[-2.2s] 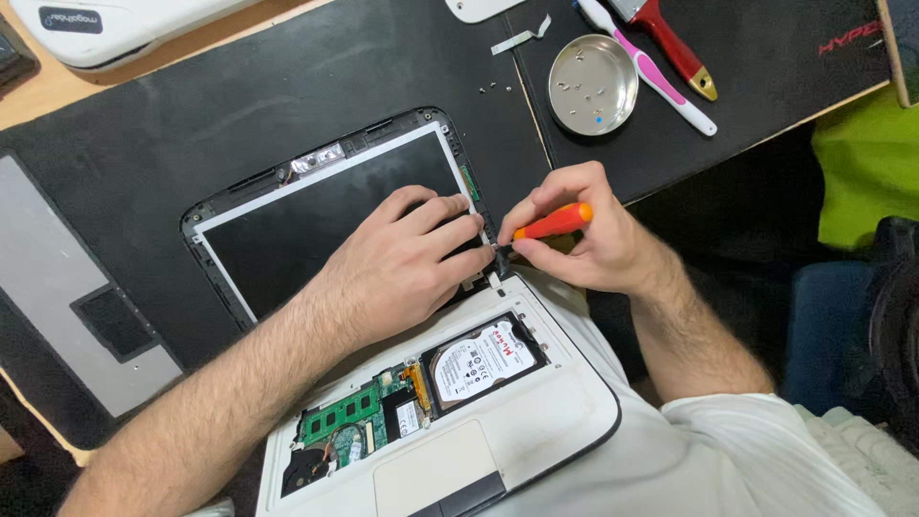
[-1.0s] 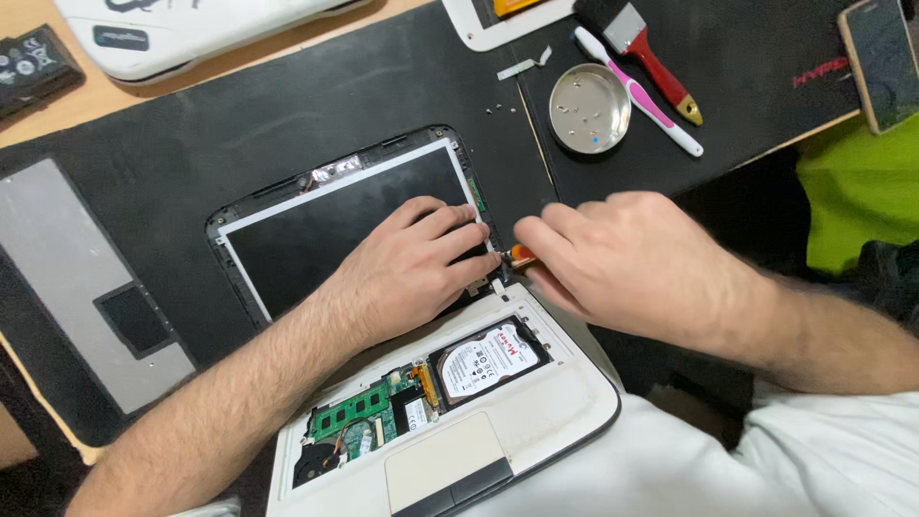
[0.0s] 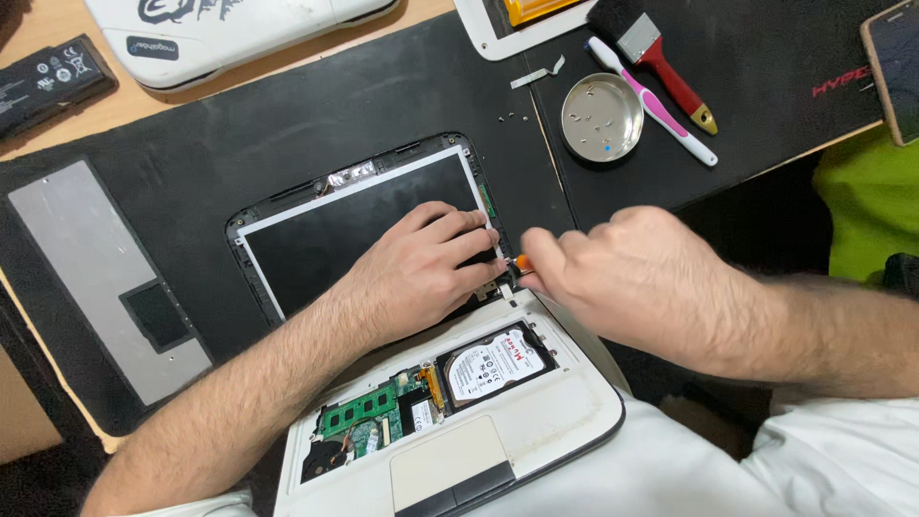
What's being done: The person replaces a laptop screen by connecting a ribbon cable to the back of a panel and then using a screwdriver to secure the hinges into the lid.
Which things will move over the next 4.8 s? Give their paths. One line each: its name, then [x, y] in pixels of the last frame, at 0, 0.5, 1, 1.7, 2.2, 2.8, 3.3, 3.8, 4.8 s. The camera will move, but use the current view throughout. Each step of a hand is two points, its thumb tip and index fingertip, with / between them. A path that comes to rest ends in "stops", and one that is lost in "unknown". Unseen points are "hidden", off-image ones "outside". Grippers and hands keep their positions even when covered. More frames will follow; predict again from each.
red and orange screwdriver: [524, 263] [523, 262] [528, 264] [530, 258] [525, 261] [605, 150] [580, 139] [352, 124] [340, 153]
tiny silver screw: [524, 118] [524, 118] [524, 118] [524, 118] [524, 118] [524, 118] [522, 118] [311, 193] hidden
left hand: [491, 272]/[498, 269] [489, 272]/[500, 267] [490, 270]/[500, 268] [486, 270]/[504, 264] [488, 269]/[504, 262] [483, 276]/[505, 260] [473, 285]/[496, 259] [322, 209]/[311, 183] [292, 216]/[272, 213]
right hand: [526, 273]/[571, 268] [536, 264]/[571, 265] [542, 268]/[571, 265] [525, 267]/[567, 260] [526, 265]/[569, 271] [578, 140]/[597, 141] [557, 124]/[581, 127] [327, 131]/[349, 109] [310, 174]/[327, 140]

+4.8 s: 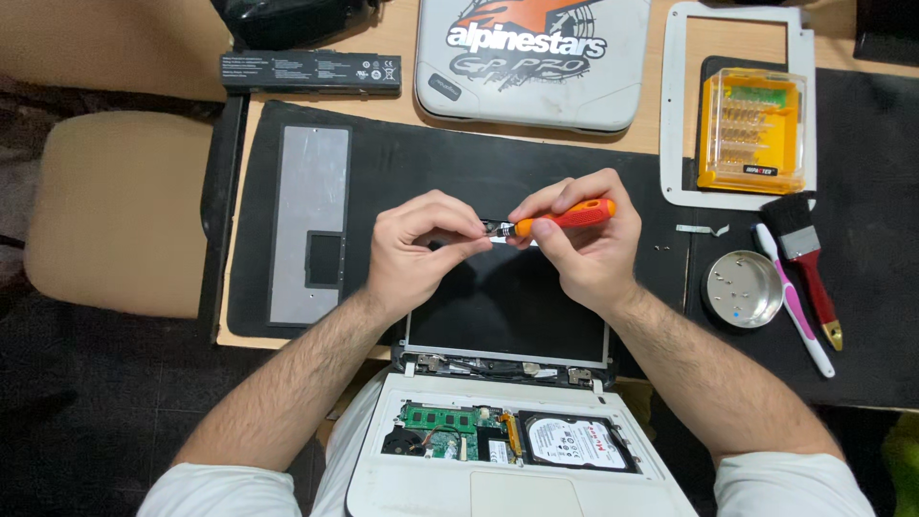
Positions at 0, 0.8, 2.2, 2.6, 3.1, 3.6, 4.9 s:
red and orange screwdriver: [563, 218] [569, 231] [541, 201] [457, 190] [451, 196] [451, 197] [397, 220]
left hand: [492, 242]/[485, 233] [491, 249]/[482, 219] [396, 226]/[398, 221] [406, 270]/[412, 257] [407, 272]/[414, 257] [406, 272]/[414, 257] [409, 275]/[413, 266]
right hand: [534, 222]/[558, 205] [537, 233]/[565, 221] [520, 201]/[540, 185] [429, 201]/[451, 176] [423, 214]/[441, 187] [424, 214]/[440, 188] [389, 231]/[381, 205]

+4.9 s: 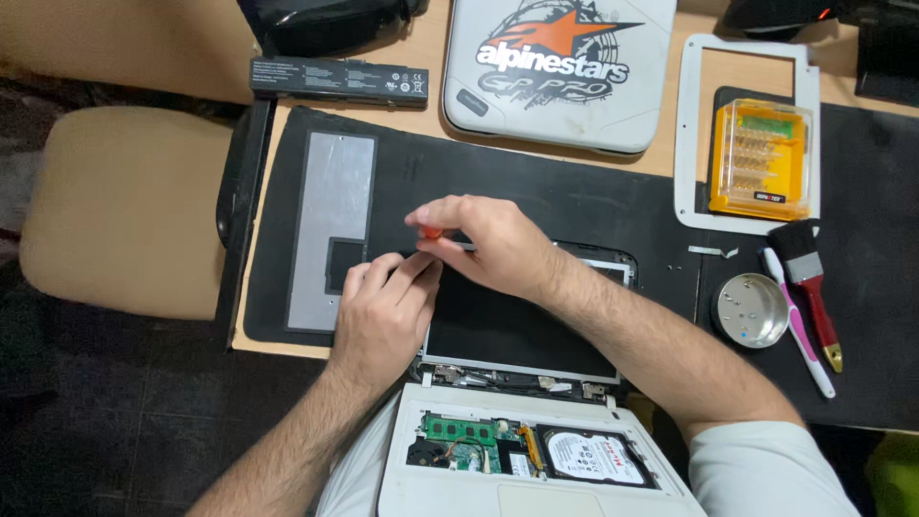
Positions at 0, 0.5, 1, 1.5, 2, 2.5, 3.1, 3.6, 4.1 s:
right hand: [420, 242]/[415, 216] [422, 239]/[412, 209] [428, 238]/[430, 209] [422, 235]/[419, 208] [426, 235]/[425, 212] [430, 229]/[434, 208] [427, 232]/[433, 210] [428, 234]/[438, 211] [425, 241]/[437, 220]

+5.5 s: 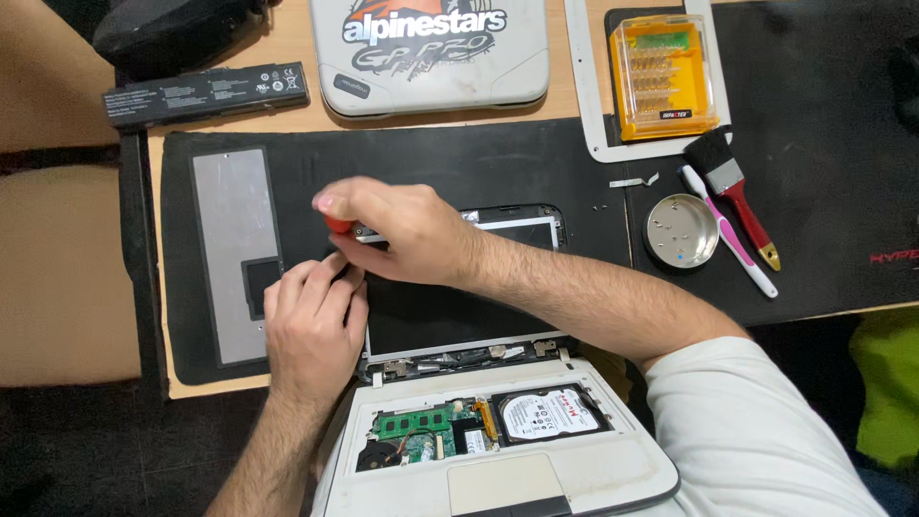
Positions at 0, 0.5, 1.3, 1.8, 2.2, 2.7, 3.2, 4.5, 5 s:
red and orange screwdriver: [337, 223] [331, 234] [587, 138] [647, 188] [647, 198] [629, 203] [620, 201] [622, 206] [620, 209]
tiny silver screw: [605, 205] [605, 205] [602, 206] [601, 206] [585, 214] [557, 224] stops
left hand: [355, 282]/[358, 275] [357, 281]/[361, 272] [362, 282]/[366, 259] [366, 285]/[369, 275] [448, 278]/[454, 261] [543, 267]/[550, 238] [544, 266]/[549, 239] [548, 259]/[554, 230] [548, 259]/[554, 230]
right hand: [327, 238]/[323, 210] [328, 237]/[298, 217] [555, 157]/[601, 106] [629, 190]/[677, 170] [630, 199]/[690, 177] [617, 203]/[670, 179] [610, 203]/[656, 177] [614, 207]/[656, 185] [608, 210]/[659, 187]

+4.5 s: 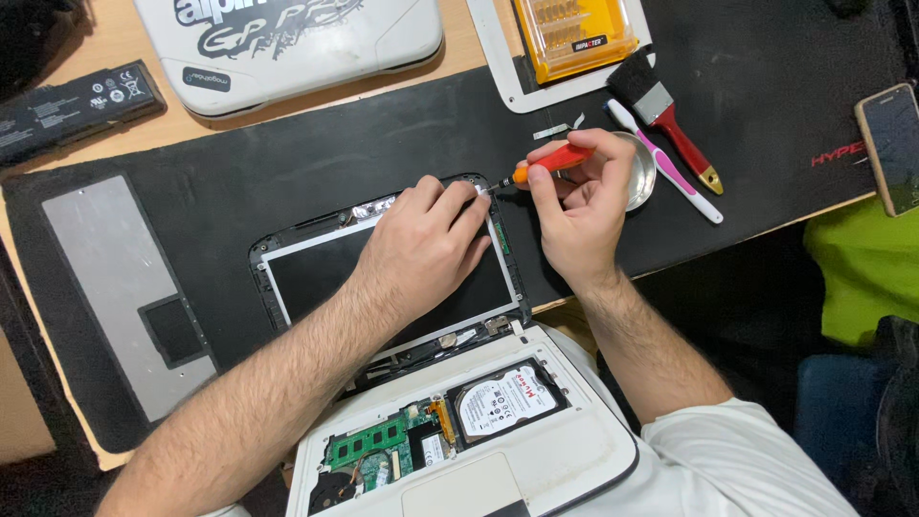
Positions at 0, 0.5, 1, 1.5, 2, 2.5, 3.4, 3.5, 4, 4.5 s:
red and orange screwdriver: [546, 164] [543, 168] [514, 164] [491, 168] [514, 161] [510, 164] [509, 160] [506, 164] [504, 163] [521, 164]
right hand: [538, 166]/[577, 134] [531, 171]/[578, 136] [499, 174]/[522, 129] [478, 178]/[484, 142] [494, 170]/[527, 140] [486, 176]/[520, 145] [494, 174]/[520, 126] [492, 174]/[506, 128] [483, 175]/[508, 145] [494, 171]/[532, 150]

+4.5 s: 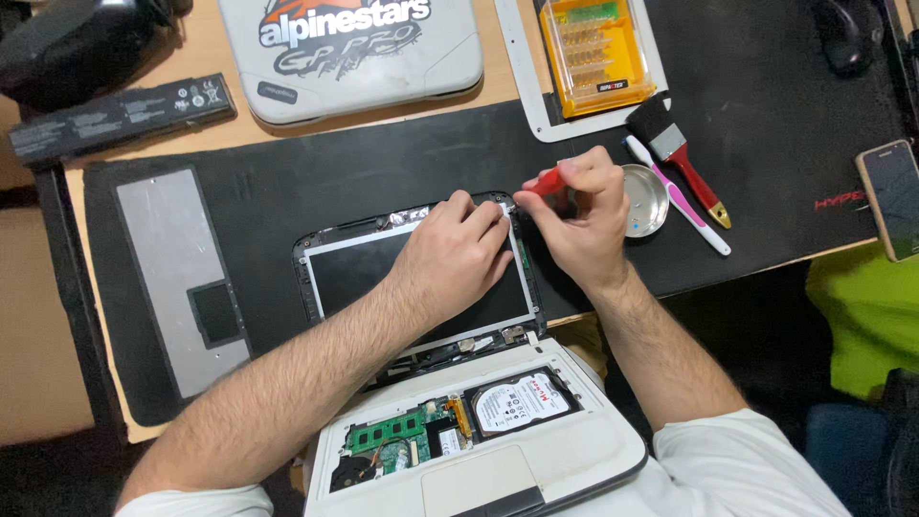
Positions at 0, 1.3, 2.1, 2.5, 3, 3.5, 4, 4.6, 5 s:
red and orange screwdriver: [547, 184] [538, 181] [536, 188] [544, 183] [602, 169] [591, 167] [575, 175] [371, 215] [374, 224]
tiny silver screw: hidden hidden hidden hidden hidden [552, 186] [517, 209] [354, 289] [358, 289]
left hand: [505, 248]/[500, 224] [505, 249]/[500, 225] [505, 250]/[500, 224] [505, 248]/[501, 225] [506, 249]/[507, 215] [505, 249]/[507, 213] [473, 270]/[470, 220] [367, 293]/[364, 275] [369, 291]/[368, 290]
right hand: [522, 190]/[558, 172] [520, 190]/[550, 170] [521, 190]/[543, 162] [526, 188]/[556, 158] [578, 165]/[621, 142] [574, 161]/[604, 140] [557, 171]/[613, 131] [363, 227]/[374, 170] [368, 236]/[378, 183]

